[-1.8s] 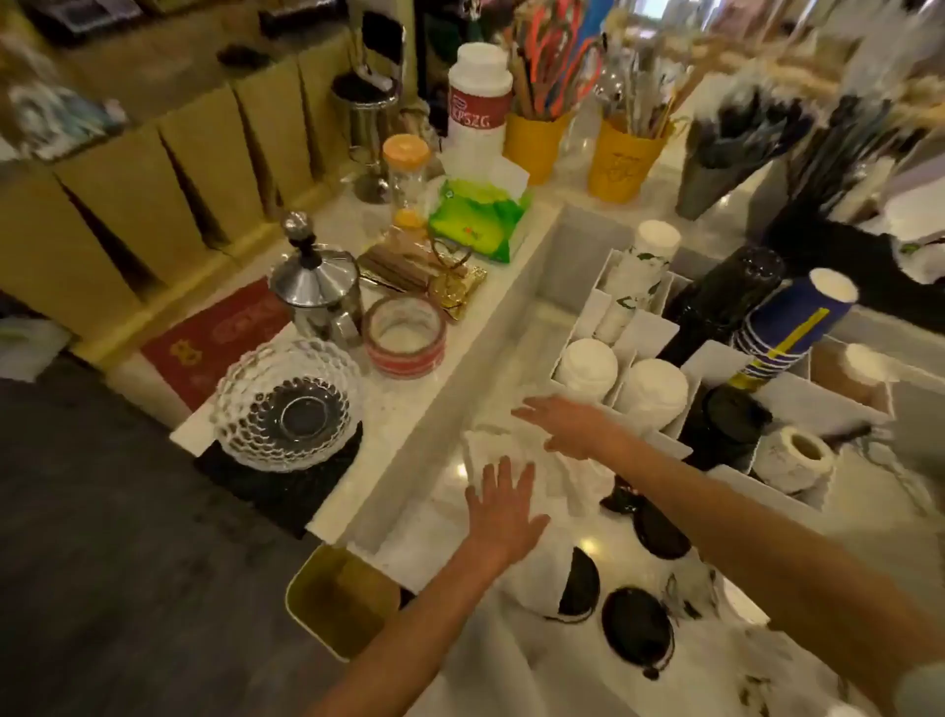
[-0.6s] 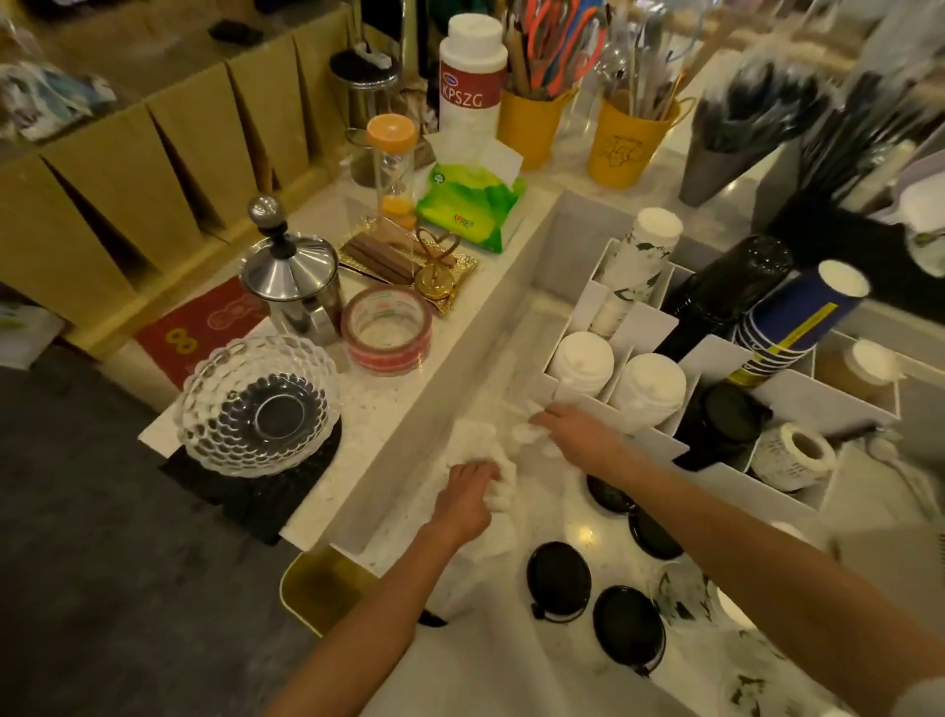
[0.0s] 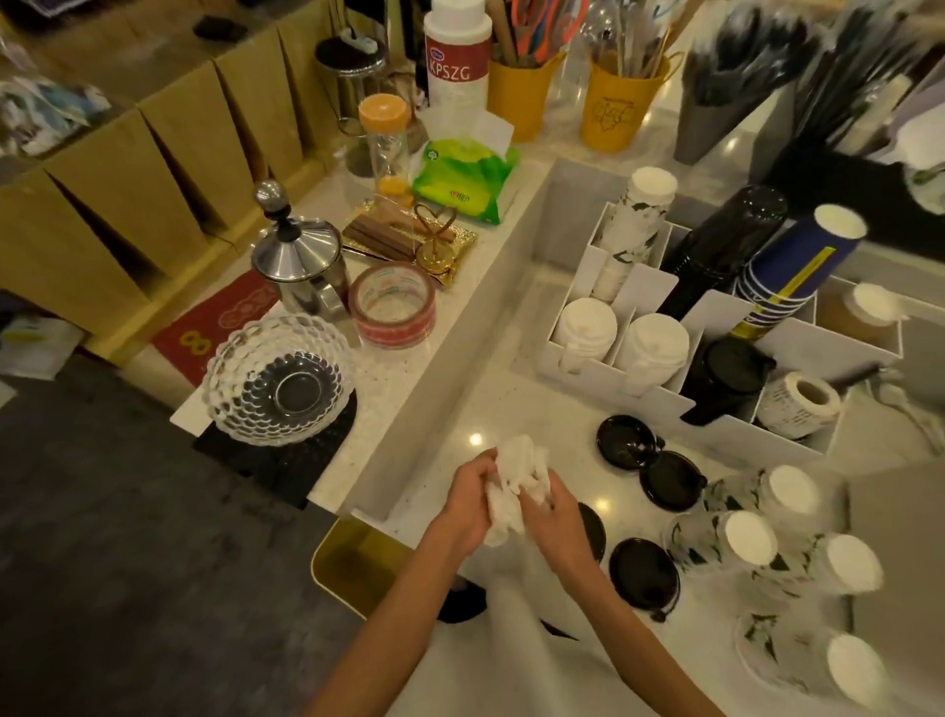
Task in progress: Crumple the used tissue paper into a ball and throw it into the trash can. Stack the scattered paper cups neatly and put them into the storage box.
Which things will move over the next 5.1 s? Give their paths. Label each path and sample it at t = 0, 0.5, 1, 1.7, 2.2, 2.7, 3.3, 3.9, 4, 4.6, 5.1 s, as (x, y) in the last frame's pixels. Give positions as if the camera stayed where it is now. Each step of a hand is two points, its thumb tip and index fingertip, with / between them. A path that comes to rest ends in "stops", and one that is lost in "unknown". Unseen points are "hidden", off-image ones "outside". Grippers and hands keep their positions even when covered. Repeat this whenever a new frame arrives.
white tissue paper: (517, 482) (473, 594) (308, 663) (330, 576) (383, 563) (373, 572) (373, 572) hidden hidden hidden hidden
left hand: (502, 464)/(522, 457) (456, 560)/(463, 552) (314, 673)/(293, 641) (310, 586)/(316, 574) (371, 576)/(375, 552) (314, 582)/(313, 563) outside/(224, 699) outside/(494, 682) (506, 712)/(520, 668) (568, 535)/(580, 519) (715, 582)/(726, 511)
right hand: (516, 479)/(510, 473) (477, 634)/(476, 560) (304, 703)/(298, 657) (335, 577)/(342, 566) (386, 574)/(386, 550) (332, 590)/(334, 554) (325, 710)/(339, 663) outside outside (673, 597)/(688, 577) (717, 532)/(758, 510)

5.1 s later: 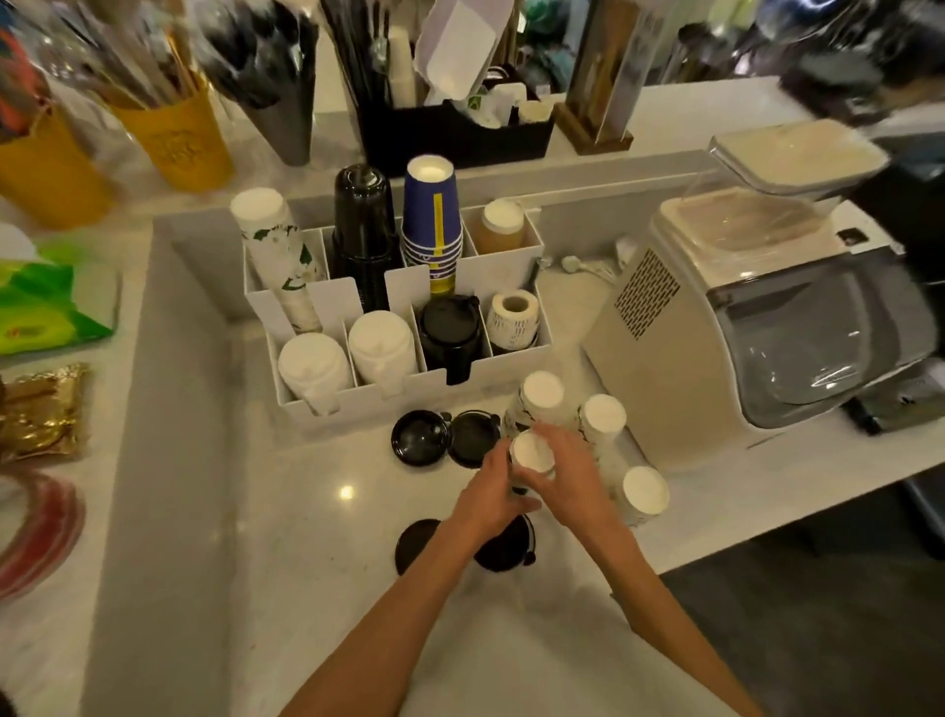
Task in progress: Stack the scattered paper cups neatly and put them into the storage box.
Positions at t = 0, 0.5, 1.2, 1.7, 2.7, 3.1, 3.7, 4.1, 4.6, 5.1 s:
white leaf-print paper cup: (530, 460) (377, 464) (347, 494) (350, 490) (347, 522) hidden hidden hidden hidden hidden
white leaf-print paper cup: (536, 401) (536, 401) (521, 422) (432, 405) (323, 491) (340, 501) (343, 520) (354, 501) (386, 493) (389, 491)
white leaf-print paper cup: (638, 495) (638, 495) (638, 495) (638, 495) (638, 495) (638, 495) (638, 495) (638, 495) (606, 505) (373, 426)
left hand: (544, 502)/(520, 438) (416, 484)/(365, 442) (377, 521)/(324, 481) (374, 526)/(322, 491) (370, 522)/(308, 485) (373, 524)/(321, 494) (375, 550)/(321, 500) (388, 540)/(338, 497) (409, 530)/(358, 488) (411, 525)/(360, 485)
right hand: (517, 467)/(533, 425) (354, 473)/(364, 420) (510, 401)/(545, 367) (437, 408)/(425, 350) (325, 505)/(282, 462) (343, 511)/(290, 487) (337, 537)/(290, 501) (392, 498)/(389, 431) (601, 509)/(617, 456) (396, 438)/(349, 369)

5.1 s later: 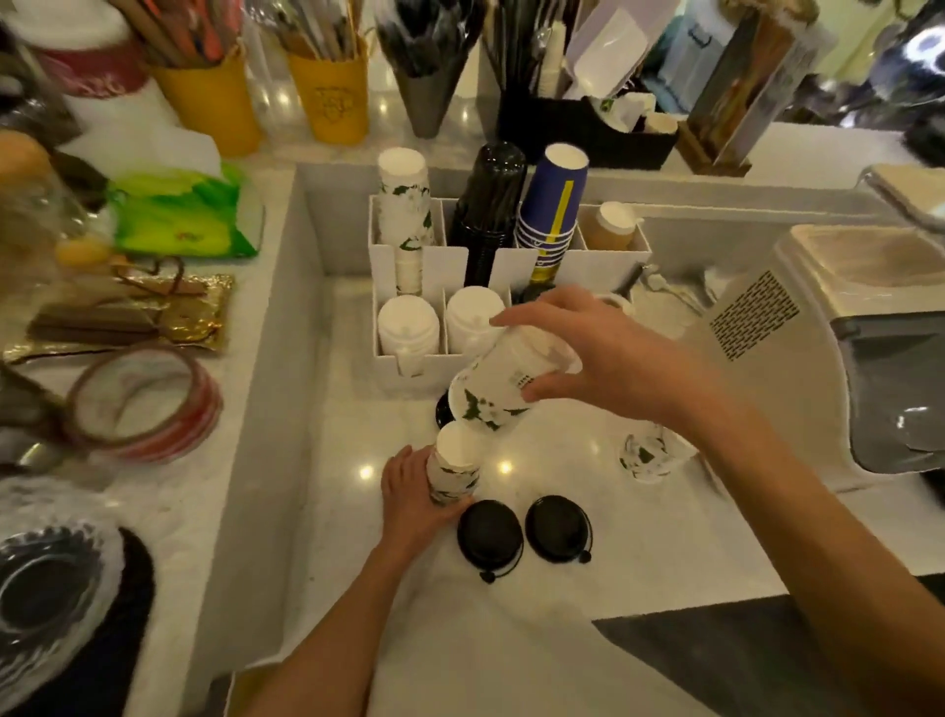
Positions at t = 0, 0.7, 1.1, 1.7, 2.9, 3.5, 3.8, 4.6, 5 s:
white leaf-print paper cup: (509, 375) (439, 464) (447, 463) (460, 455) hidden hidden hidden hidden hidden
white leaf-print paper cup: (653, 452) (653, 452) (653, 452) (656, 449) (448, 455) (449, 453) stops
right hand: (524, 392)/(493, 319) (458, 476)/(436, 418) (462, 478)/(433, 422) (654, 438)/(674, 413) (476, 465)/(422, 420) (454, 474)/(428, 415) (459, 472)/(426, 417) (434, 481)/(449, 413) (435, 479)/(451, 414)

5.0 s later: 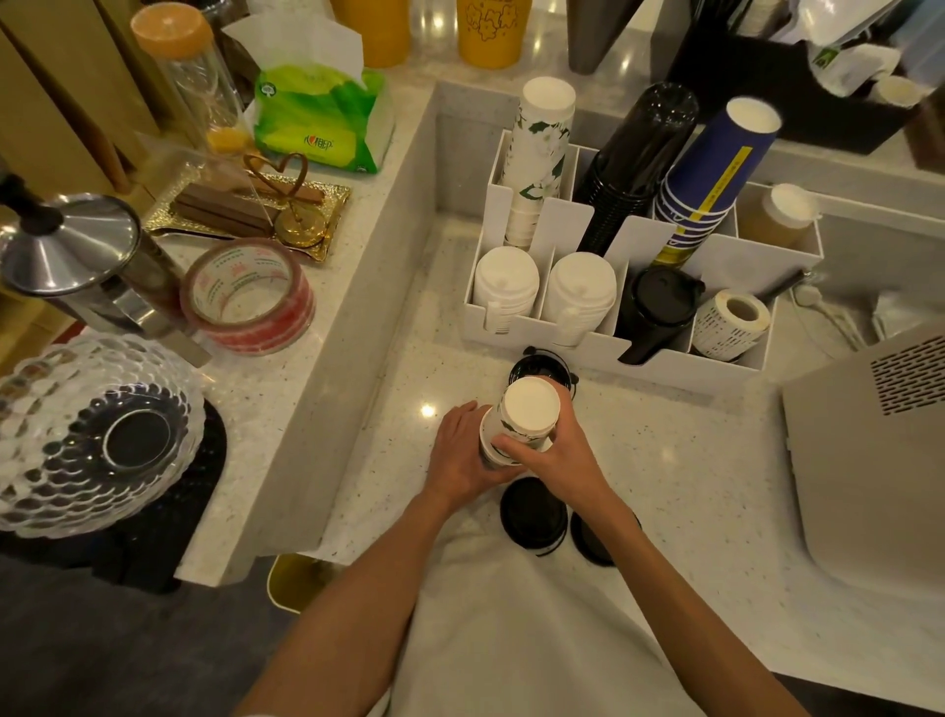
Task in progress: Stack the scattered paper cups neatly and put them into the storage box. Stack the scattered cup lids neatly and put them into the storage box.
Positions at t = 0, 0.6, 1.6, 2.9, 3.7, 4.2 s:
white leaf-print paper cup: (521, 418) (522, 418) outside (540, 100) stops
left hand: (526, 467)/(492, 408) (527, 464)/(495, 406) (475, 288)/(473, 270) (478, 315)/(476, 268) (482, 310)/(473, 269) (472, 305)/(449, 263)
right hand: (494, 443)/(526, 381) (489, 460)/(523, 392) (542, 40)/outside (524, 158)/(534, 107) (519, 156)/(558, 107) (558, 202)/(592, 127)

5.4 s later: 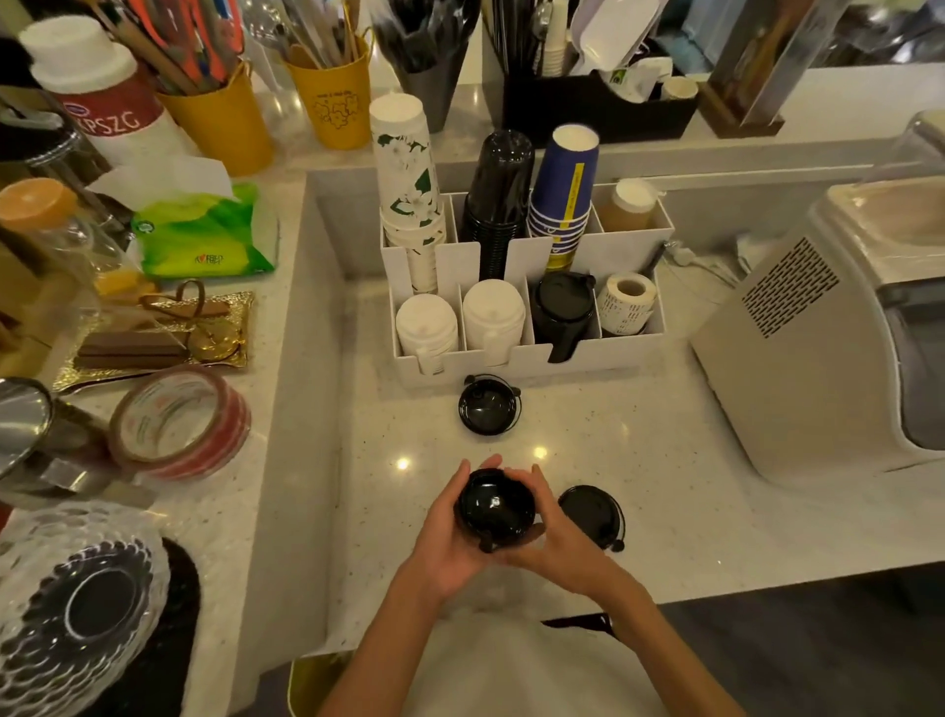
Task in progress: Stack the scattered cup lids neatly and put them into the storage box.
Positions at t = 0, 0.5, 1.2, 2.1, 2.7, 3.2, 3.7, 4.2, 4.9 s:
black cup lid: (495, 507) (465, 507) (459, 485) (479, 518) (460, 462) (420, 470) (418, 470) (433, 467) hidden
black cup lid: (592, 516) (578, 515) (469, 478) hidden hidden hidden hidden hidden hidden
black cup lid: (489, 405) (489, 405) (489, 405) (489, 405) (489, 405) (481, 401) (509, 403) (510, 418) (451, 472)
left hand: (477, 463)/(504, 463) (438, 462)/(476, 463) (435, 456)/(485, 457) (474, 451)/(515, 484) (457, 444)/(474, 449) (416, 436)/(436, 430) (416, 438)/(432, 430) (407, 427)/(449, 430) (448, 434)/(471, 438)
right hand: (490, 557)/(500, 469) (558, 542)/(574, 478) (462, 522)/(476, 501) (492, 561)/(445, 477) (486, 451)/(463, 457) (469, 408)/(472, 409) (498, 419)/(498, 406) (527, 437)/(523, 426) (449, 505)/(447, 430)

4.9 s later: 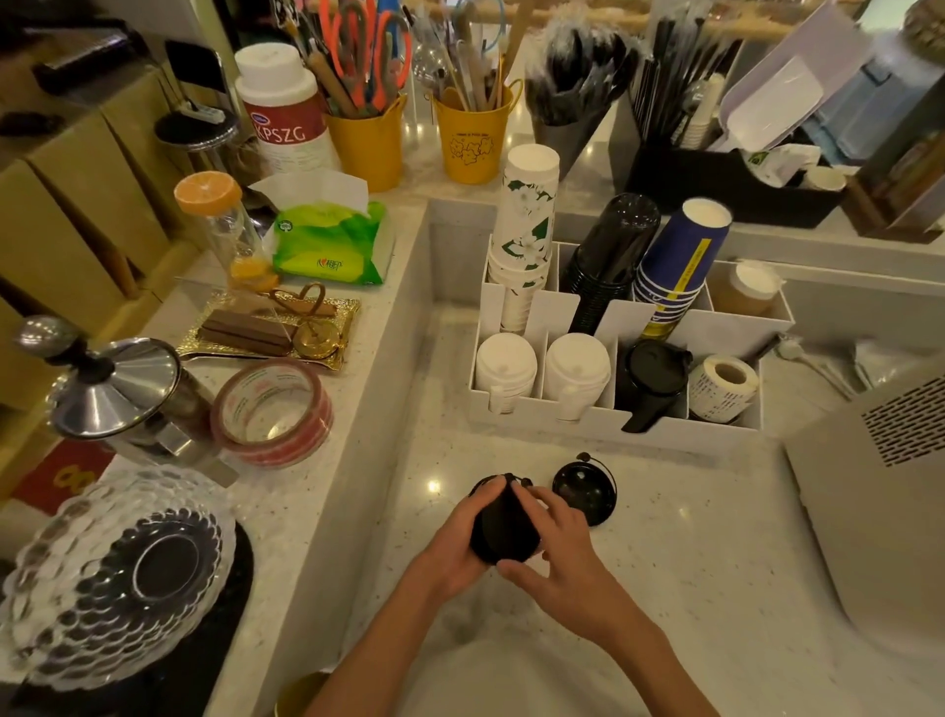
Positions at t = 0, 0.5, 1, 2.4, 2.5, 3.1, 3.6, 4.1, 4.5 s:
black cup lid: (503, 522) (506, 537) (484, 519) hidden hidden hidden hidden hidden hidden
black cup lid: (585, 491) (585, 491) (575, 478) (501, 549) (503, 550) (497, 557) (501, 526) (497, 498) (500, 505)
left hand: (511, 483)/(530, 491) (503, 476)/(536, 503) (493, 482)/(498, 467) (511, 490)/(532, 502) (503, 479)/(534, 505) (499, 482)/(534, 528) (505, 475)/(525, 489) (483, 471)/(512, 452) (489, 472)/(519, 454)
right hand: (498, 559)/(512, 479) (499, 577)/(507, 487) (540, 477)/(583, 432) (494, 599)/(500, 496) (497, 599)/(497, 498) (503, 602)/(483, 508) (503, 574)/(508, 473) (474, 534)/(505, 458) (484, 525)/(520, 465)

